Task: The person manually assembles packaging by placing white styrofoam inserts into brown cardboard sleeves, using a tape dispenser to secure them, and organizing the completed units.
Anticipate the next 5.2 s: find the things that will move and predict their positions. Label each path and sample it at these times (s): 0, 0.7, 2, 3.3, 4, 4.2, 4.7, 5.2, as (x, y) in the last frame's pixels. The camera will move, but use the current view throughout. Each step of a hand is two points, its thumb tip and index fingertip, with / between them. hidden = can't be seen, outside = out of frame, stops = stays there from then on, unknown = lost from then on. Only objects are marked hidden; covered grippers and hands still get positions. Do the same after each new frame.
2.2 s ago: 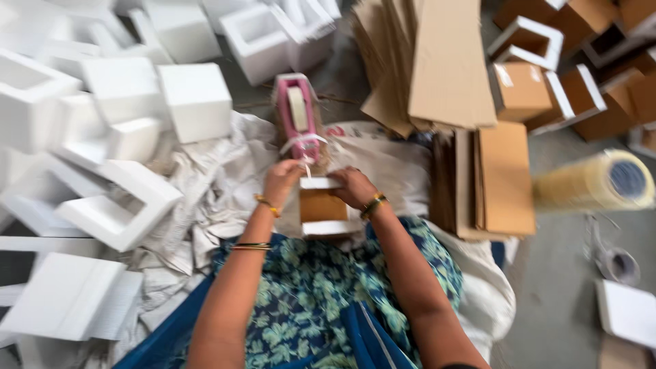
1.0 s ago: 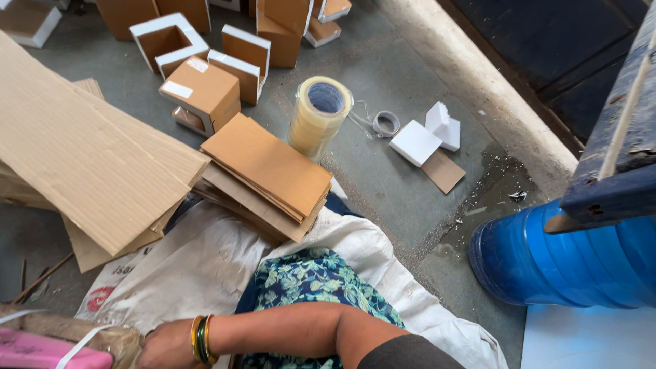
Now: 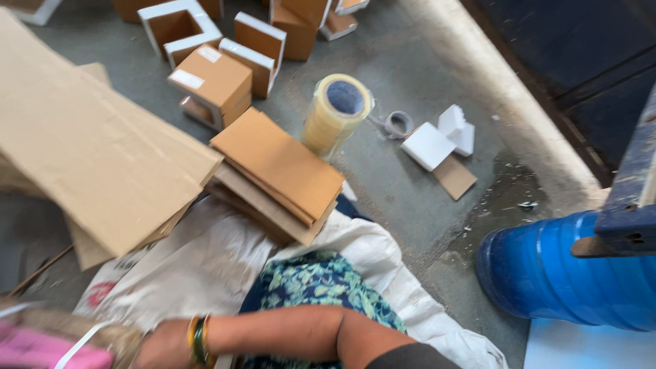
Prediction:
foam insert with brown cardboard sleeve: hidden outside (149, 341) (156, 335) (160, 328) (164, 342) (169, 348) (200, 347)
left hand: (190, 343)/(183, 335) outside/(60, 364) (125, 357)/(98, 353) (127, 353)/(107, 363) (135, 350)/(119, 347) (139, 351)/(120, 345) (147, 351)/(130, 339) (165, 352)/(131, 344)
right hand: outside (171, 350)/(136, 336) (173, 329)/(134, 301) (157, 330)/(155, 328) (151, 354)/(136, 333) (185, 357)/(181, 352) (114, 318)/(118, 313) (153, 328)/(149, 339)

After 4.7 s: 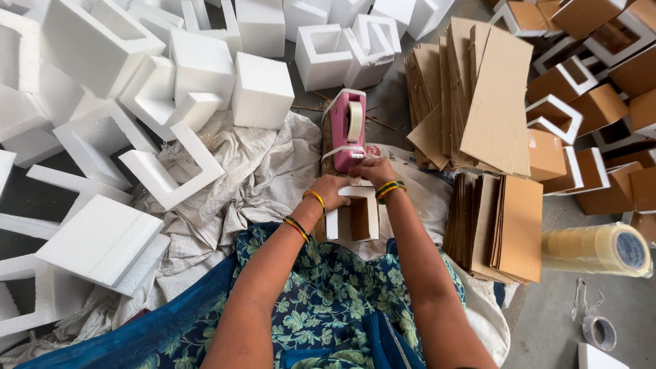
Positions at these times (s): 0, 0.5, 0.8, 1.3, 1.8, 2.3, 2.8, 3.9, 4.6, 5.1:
foam insert with brown cardboard sleeve: (353, 212) (355, 233) (333, 218) (336, 230) (375, 214) (362, 248) (346, 242) hidden hidden hidden
white U-shaped foam insert: (174, 172) (174, 172) (174, 172) (174, 172) (174, 172) hidden hidden hidden (190, 140) (190, 143)
left hand: (348, 199)/(348, 185) (352, 211)/(353, 187) (343, 219)/(343, 209) (343, 237)/(340, 227) (356, 206)/(350, 190) (359, 249)/(352, 220) (327, 225)/(328, 216) (302, 221)/(298, 216) (248, 152)/(245, 133) (219, 158)/(213, 142)
right hand: (354, 169)/(353, 169) (355, 195)/(343, 197) (330, 198)/(322, 202) (337, 188)/(325, 191) (407, 238)/(414, 205) (389, 235)/(388, 217) (387, 237)/(384, 221) (573, 204)/(571, 191) (432, 255)/(434, 253) (419, 247)/(419, 245)

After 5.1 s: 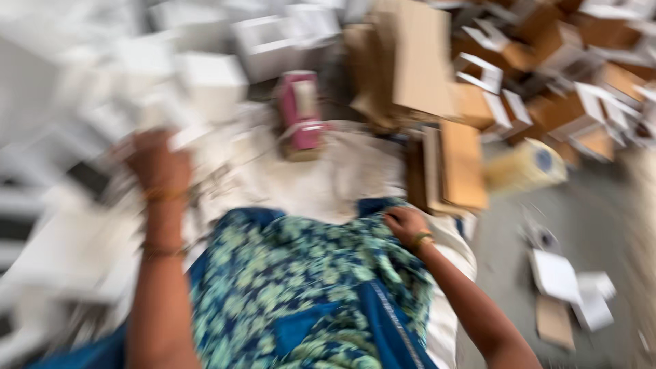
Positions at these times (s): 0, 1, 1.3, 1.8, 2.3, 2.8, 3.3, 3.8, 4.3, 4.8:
white U-shaped foam insert: (154, 144) (153, 164) stops
bundle of long cardboard strips: (422, 59) (441, 58) (446, 60) (447, 53) (473, 47) (398, 195) (369, 214) (297, 190) (309, 196) (320, 194)
left hand: (185, 155)/(177, 140) (287, 215)/(285, 207) (289, 216)/(286, 209) (287, 217)/(283, 213) (288, 202)/(285, 196) (316, 168)/(301, 141) (306, 185)/(293, 171) (258, 175)/(244, 171) (249, 171)/(248, 178) (253, 171)/(252, 174)
right hand: (387, 218)/(387, 217) (453, 97)/(449, 101) (456, 91)/(451, 97) (464, 80)/(459, 84) (509, 116)/(504, 114) (494, 255)/(495, 226) (446, 255)/(464, 225) (378, 206)/(380, 187) (390, 173)/(387, 173) (397, 169)/(389, 171)

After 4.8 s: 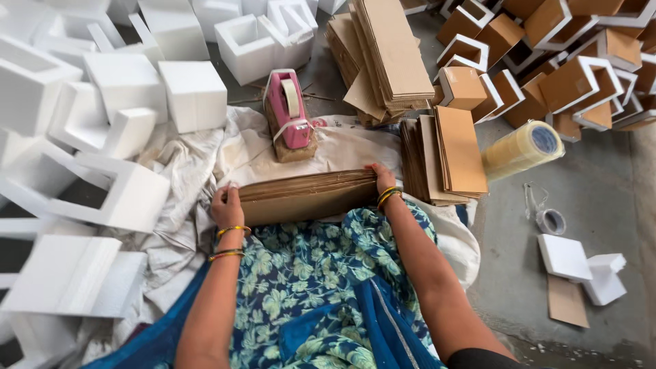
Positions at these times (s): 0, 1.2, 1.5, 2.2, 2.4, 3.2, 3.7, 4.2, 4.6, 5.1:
bundle of long cardboard strips: (305, 197) (302, 179) (302, 181) (306, 167) (304, 170) (288, 180) (289, 189) (297, 181) stops
left hand: (232, 187)/(231, 190) (255, 208)/(246, 180) (252, 206)/(236, 177) (231, 177)/(229, 177) (227, 177)/(227, 174) (237, 188)/(229, 180) (249, 214)/(232, 187) (242, 210)/(224, 186) (258, 200)/(236, 195) (257, 197)/(230, 193)
right hand: (377, 162)/(369, 165) (357, 179)/(349, 159) (359, 184)/(363, 153) (379, 148)/(361, 147) (378, 148)/(363, 145) (350, 181)/(346, 156) (356, 192)/(347, 157) (360, 176)/(363, 154) (359, 178)/(360, 171) (353, 177)/(356, 170)

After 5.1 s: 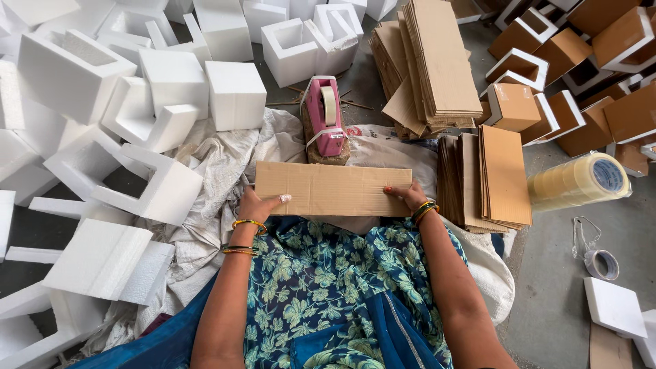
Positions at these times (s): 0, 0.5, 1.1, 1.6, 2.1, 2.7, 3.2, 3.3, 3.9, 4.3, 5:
white U-shaped foam insert: (156, 188) (156, 188) (156, 188) (156, 188) (156, 188) (156, 188) (270, 147) (327, 154) (342, 178) (342, 176) (310, 180)
bundle of long cardboard strips: (333, 190) (331, 191) (327, 188) (326, 186) (311, 192) stops
left hand: (287, 198)/(261, 190) (287, 200)/(256, 193) (285, 203)/(255, 199) (284, 201)/(242, 186) (274, 263)/(246, 269) (256, 236)/(245, 230) (263, 181)/(266, 173) (315, 191)/(317, 187) (265, 197)/(244, 177) (267, 189)/(254, 169) (299, 190)/(278, 164)
right hand: (387, 189)/(390, 181) (384, 190)/(392, 181) (376, 184)/(384, 177) (381, 182)/(399, 163) (372, 256)/(369, 249) (367, 256)/(366, 252) (355, 194)/(359, 170) (358, 189)/(372, 157) (351, 193)/(362, 184) (348, 190)/(357, 185) (372, 197)/(375, 174)

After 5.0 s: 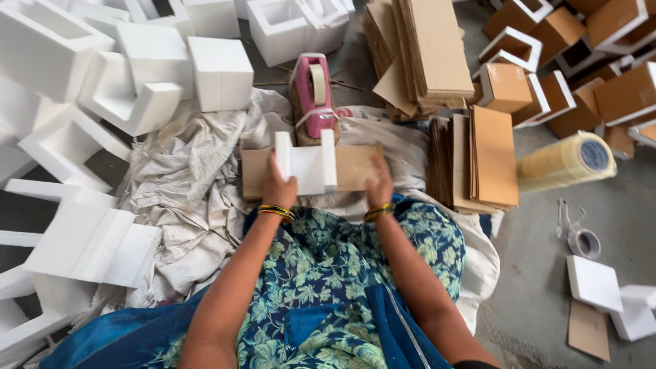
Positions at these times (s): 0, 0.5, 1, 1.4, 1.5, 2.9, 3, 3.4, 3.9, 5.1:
white U-shaped foam insert: (305, 166) (320, 164) (326, 166) (318, 163) (317, 164) (330, 162) (331, 160) (326, 162) (327, 185) (308, 159)
orange-brown cardboard sheet: (495, 156) (495, 156) (495, 156) (495, 156) (495, 156) (406, 125) (409, 130) (384, 137) (342, 153) (340, 153)
left hand: (294, 176)/(273, 149) (305, 174)/(290, 148) (316, 172)/(295, 149) (311, 169)/(290, 151) (311, 169)/(290, 150) (316, 166)/(294, 143) (316, 165)/(294, 142) (318, 165)/(296, 140) (307, 170)/(308, 160) (317, 171)/(292, 141)
right hand: (367, 184)/(371, 161) (375, 167)/(372, 160) (357, 171)/(351, 170) (388, 161)/(389, 154) (410, 157)/(416, 149) (441, 157)/(403, 144) (453, 164)/(404, 143) (403, 153)/(396, 133) (342, 173)/(321, 156) (360, 163)/(364, 143)

